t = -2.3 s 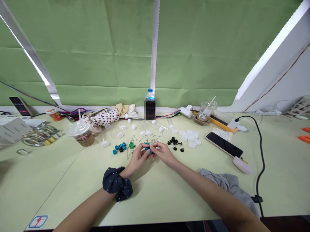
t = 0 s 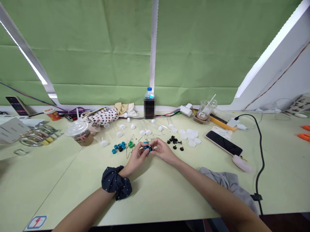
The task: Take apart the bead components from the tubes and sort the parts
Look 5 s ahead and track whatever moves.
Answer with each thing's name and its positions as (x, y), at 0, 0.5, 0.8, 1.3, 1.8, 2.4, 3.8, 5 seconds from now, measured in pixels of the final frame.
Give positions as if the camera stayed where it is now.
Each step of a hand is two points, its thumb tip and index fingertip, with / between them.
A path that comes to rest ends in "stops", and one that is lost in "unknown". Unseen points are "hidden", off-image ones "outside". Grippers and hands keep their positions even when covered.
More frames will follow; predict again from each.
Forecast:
right hand: (150, 152)/(152, 145) (151, 147)/(152, 150) (152, 145)/(152, 148) (151, 154)/(153, 145) (151, 146)/(151, 148) (150, 149)/(150, 142) (151, 145)/(149, 147) (149, 152)/(150, 144)

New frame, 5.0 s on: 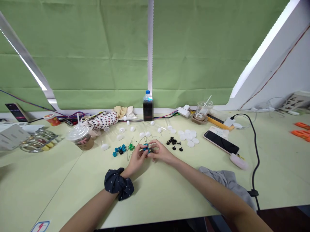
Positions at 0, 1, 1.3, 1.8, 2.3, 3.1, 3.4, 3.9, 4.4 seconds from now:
blue bead component with stem: (146, 150) (145, 149) (140, 147) (129, 142) (129, 144) stops
black plastic cap: (151, 151) (156, 148) (164, 143) (167, 142) (167, 143) hidden hidden hidden hidden
black bead component with stem: hidden hidden hidden (136, 155) (136, 155) (147, 151) (150, 153) stops
left hand: (148, 151)/(147, 149) (147, 150)/(146, 149) (143, 148)/(142, 146) (130, 143)/(132, 140) (130, 145)/(133, 141) (147, 151)/(148, 150) (151, 153)/(150, 152) stops
right hand: (149, 154)/(150, 146) (151, 151)/(153, 149) (160, 145)/(160, 144) (168, 144)/(165, 144) (166, 144)/(165, 143) (153, 149)/(153, 150) (152, 152)/(154, 152) (151, 154)/(153, 148) (152, 150)/(151, 149)

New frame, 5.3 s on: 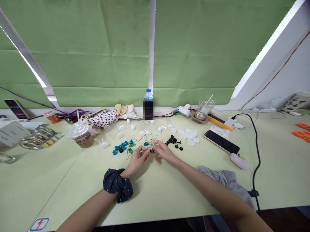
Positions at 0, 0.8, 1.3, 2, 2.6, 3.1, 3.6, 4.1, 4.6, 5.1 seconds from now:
black bead component with stem: (152, 151) (150, 150) (150, 151) (151, 151) (151, 151) (149, 150) (150, 152) (149, 151) (148, 153) (135, 153)
left hand: (150, 150)/(149, 152) (150, 149)/(148, 153) (153, 153)/(151, 150) (151, 150)/(150, 153) (150, 149)/(149, 153) (148, 148)/(148, 151) (149, 148)/(148, 152) (149, 148)/(148, 152) (148, 148)/(149, 153) (139, 153)/(137, 154)
right hand: (153, 146)/(151, 147) (151, 150)/(152, 150) (152, 154)/(153, 151) (151, 148)/(152, 149) (153, 144)/(153, 151) (152, 150)/(153, 146) (152, 147)/(153, 150) (152, 151)/(153, 148) (152, 154)/(153, 153) (166, 147)/(165, 149)

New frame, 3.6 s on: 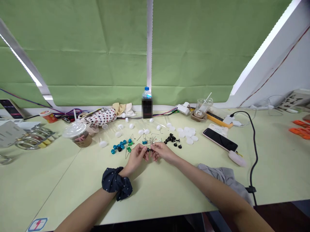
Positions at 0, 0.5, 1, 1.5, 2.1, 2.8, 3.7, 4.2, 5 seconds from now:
black bead component with stem: (148, 150) (147, 149) (146, 151) (134, 152) hidden hidden hidden hidden hidden
blue bead component: (144, 142) (144, 142) (144, 142) (144, 142) (144, 142) (143, 143) (128, 142) (128, 140) (133, 145)
left hand: (147, 147)/(147, 151) (147, 147)/(146, 151) (147, 146)/(147, 152) (137, 152)/(136, 152) (123, 155)/(121, 155) (130, 150)/(131, 150) (125, 150)/(124, 152) (128, 150)/(128, 144) (129, 148)/(131, 142)
right hand: (150, 145)/(151, 149) (150, 149)/(152, 146) (150, 152)/(151, 152) (164, 146)/(164, 148) (170, 146)/(169, 148) (146, 147)/(144, 145) (128, 148)/(127, 147) (130, 142)/(127, 141) (143, 141)/(142, 140)

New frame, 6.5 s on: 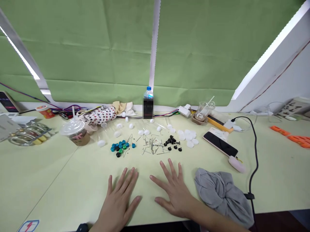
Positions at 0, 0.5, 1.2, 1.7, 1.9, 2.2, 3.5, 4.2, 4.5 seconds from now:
pile of thin metal pins: (154, 146) (154, 146) (153, 147) (155, 149) (154, 148) (154, 148) (153, 146) (146, 148) (149, 146)
left hand: (136, 198)/(139, 176) (138, 194)/(140, 174) (142, 174)/(137, 157) (128, 164)/(134, 159) (127, 152)/(134, 146) (131, 149)/(135, 148) (125, 149)/(126, 144) (145, 161)/(143, 147) (149, 166)/(141, 145)
right hand: (158, 201)/(152, 178) (154, 185)/(150, 167) (149, 161)/(148, 151) (135, 158)/(132, 151) (133, 164)/(129, 161) (142, 156)/(137, 156) (126, 148)/(126, 142) (149, 141)/(151, 135) (156, 135)/(164, 131)

